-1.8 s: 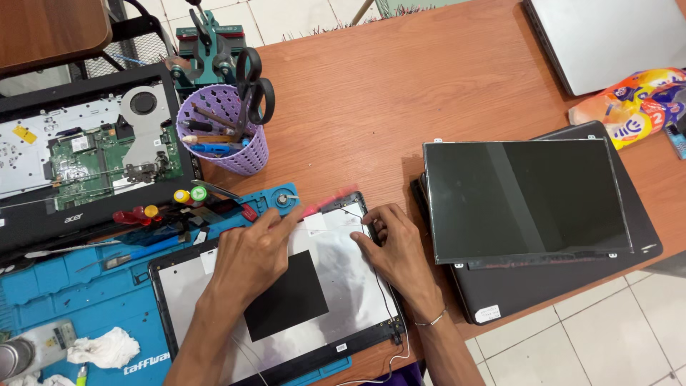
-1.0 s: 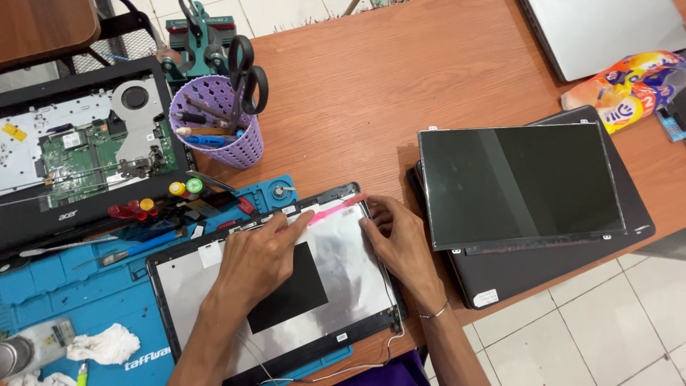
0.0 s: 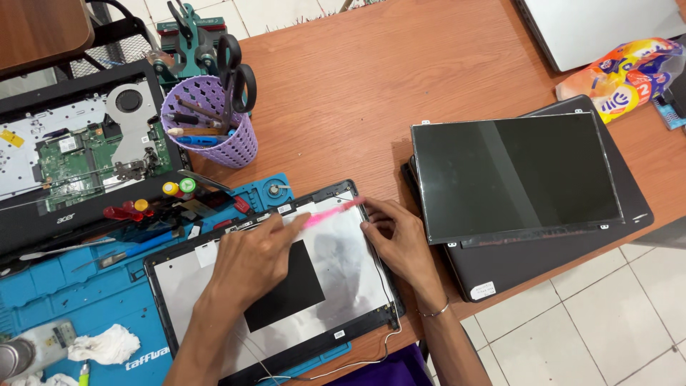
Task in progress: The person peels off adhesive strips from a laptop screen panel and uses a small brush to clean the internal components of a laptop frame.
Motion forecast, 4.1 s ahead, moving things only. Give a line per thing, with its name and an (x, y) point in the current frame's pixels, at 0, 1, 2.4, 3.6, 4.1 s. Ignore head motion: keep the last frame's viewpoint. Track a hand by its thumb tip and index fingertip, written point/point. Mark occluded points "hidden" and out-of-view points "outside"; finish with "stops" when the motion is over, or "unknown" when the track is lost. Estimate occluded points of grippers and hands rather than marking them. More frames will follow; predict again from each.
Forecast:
pink toothbrush: (320, 216) (317, 201) (313, 205) (313, 205) (291, 203)
left hand: (288, 237)/(305, 215) (280, 224)/(298, 200) (281, 230)/(298, 204) (278, 230)/(298, 205) (255, 236)/(271, 206)

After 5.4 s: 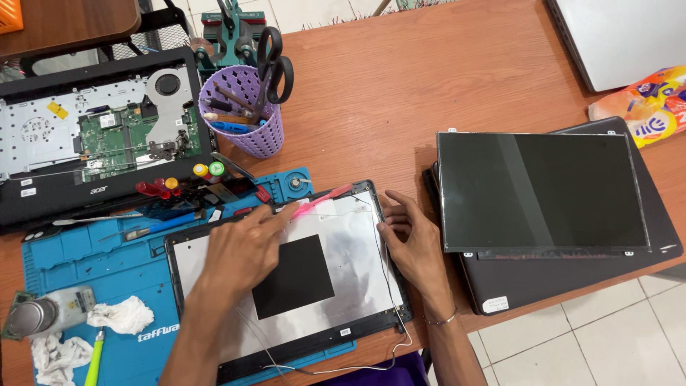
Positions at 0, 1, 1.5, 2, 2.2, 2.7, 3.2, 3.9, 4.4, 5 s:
pink toothbrush: (311, 205) (313, 204) (331, 198) (331, 206) (336, 220) (334, 208) (338, 206) (341, 230) stops
left hand: (272, 232)/(294, 203) (277, 227)/(297, 202) (297, 225)/(314, 200) (296, 226)/(316, 204) (302, 236)/(321, 216) (298, 227)/(320, 205) (301, 225)/(321, 205) (302, 248)/(325, 227) (303, 256)/(326, 235) (300, 251)/(325, 231)

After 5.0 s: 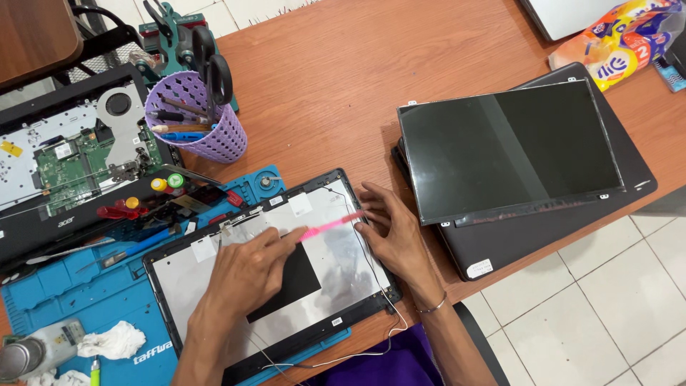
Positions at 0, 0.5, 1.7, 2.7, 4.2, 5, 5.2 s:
pink toothbrush: (320, 229) (312, 212) (320, 238) (331, 260) (349, 285) (339, 274) (348, 278)
left hand: (283, 253)/(305, 229) (281, 236)/(296, 213) (287, 267)/(305, 238) (298, 286)/(314, 260) (315, 310)/(334, 286) (305, 302)/(323, 274) (315, 304)/(333, 278)
right hand: (355, 228)/(364, 185) (352, 231)/(362, 185) (370, 259)/(368, 195) (387, 247)/(373, 190) (377, 237)/(371, 194) (388, 269)/(381, 237) (395, 293)/(398, 258)

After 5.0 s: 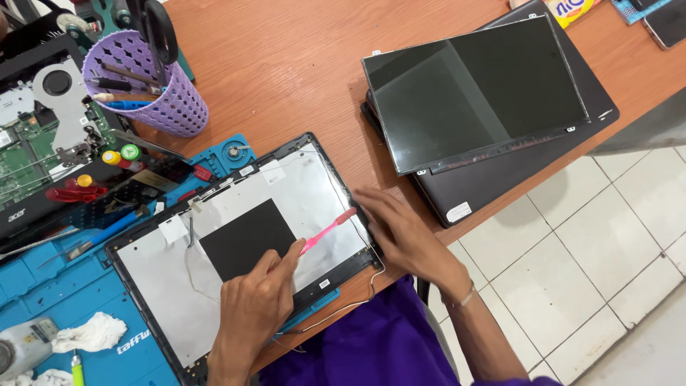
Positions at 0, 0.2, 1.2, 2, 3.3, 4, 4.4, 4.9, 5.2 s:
pink toothbrush: (317, 238) (327, 240) (338, 258) (339, 258) (121, 296) (295, 247) (327, 247) (337, 254) (341, 264)
left hand: (286, 269)/(301, 239) (295, 269)/(311, 241) (302, 292)/(322, 259) (306, 291)/(322, 261) (145, 324)/(153, 313) (276, 279)/(274, 254) (299, 274)/(308, 250) (304, 283)/(317, 255) (301, 295)/(320, 262)
right hand: (367, 227)/(357, 196) (375, 250)/(376, 215) (386, 260)/(382, 243) (386, 259)/(385, 245) (368, 196)/(365, 164) (366, 245)/(372, 196) (370, 264)/(375, 212) (372, 267)/(375, 214) (389, 237)/(376, 216)

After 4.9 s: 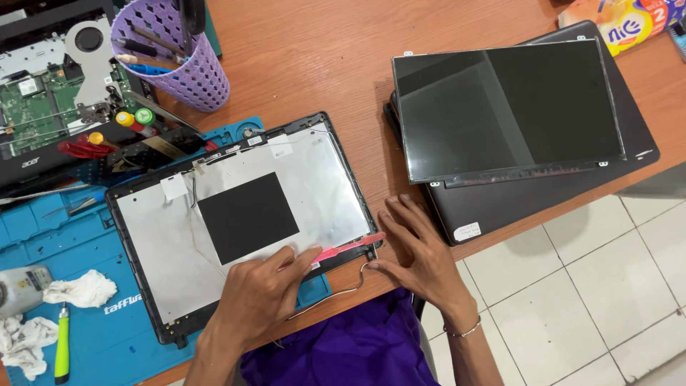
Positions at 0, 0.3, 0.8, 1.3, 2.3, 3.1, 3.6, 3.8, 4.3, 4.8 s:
pink toothbrush: (336, 251) (337, 262) (334, 254) (332, 264) (329, 271) (322, 258) (330, 263) (332, 264) (325, 275) (329, 282)
left hand: (298, 274)/(315, 249) (293, 285)/(316, 256) (301, 277)/(314, 253) (293, 287)/(310, 260) (291, 293)/(311, 265) (289, 283)/(305, 252) (296, 286)/(308, 261) (297, 286)/(312, 261) (285, 299)/(302, 273) (284, 318)/(309, 280)
right hand: (369, 270)/(379, 217) (390, 242)/(380, 219) (394, 234)/(367, 209) (400, 236)/(368, 210) (402, 235)/(368, 212) (401, 234)/(366, 211) (402, 234)/(366, 211) (404, 235)/(367, 211) (406, 234)/(366, 210) (372, 236)/(358, 220)

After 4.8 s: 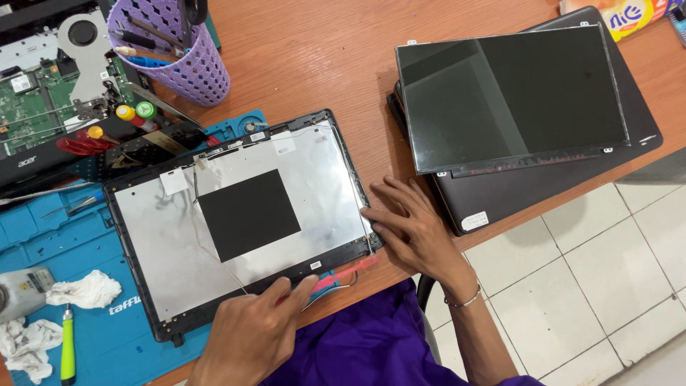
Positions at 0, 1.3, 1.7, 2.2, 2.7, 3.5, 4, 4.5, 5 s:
pink toothbrush: (332, 278) (333, 270) (336, 263) (323, 255) (321, 258) (320, 248) (322, 251) (316, 267) (321, 265)
left hand: (288, 315)/(313, 276) (291, 305)/(316, 266) (295, 294)/(314, 262) (286, 283)/(300, 256) (290, 286)/(300, 258) (288, 278)/(300, 251) (289, 280)/(302, 252) (276, 293)/(294, 265) (277, 293)/(301, 259)
right hand: (375, 230)/(362, 214) (379, 226)/(359, 214) (379, 227)/(359, 213) (377, 227)/(359, 214) (376, 224)/(361, 211) (385, 209)/(374, 193) (381, 207)/(371, 192) (366, 223)/(365, 197) (365, 219)/(364, 194)

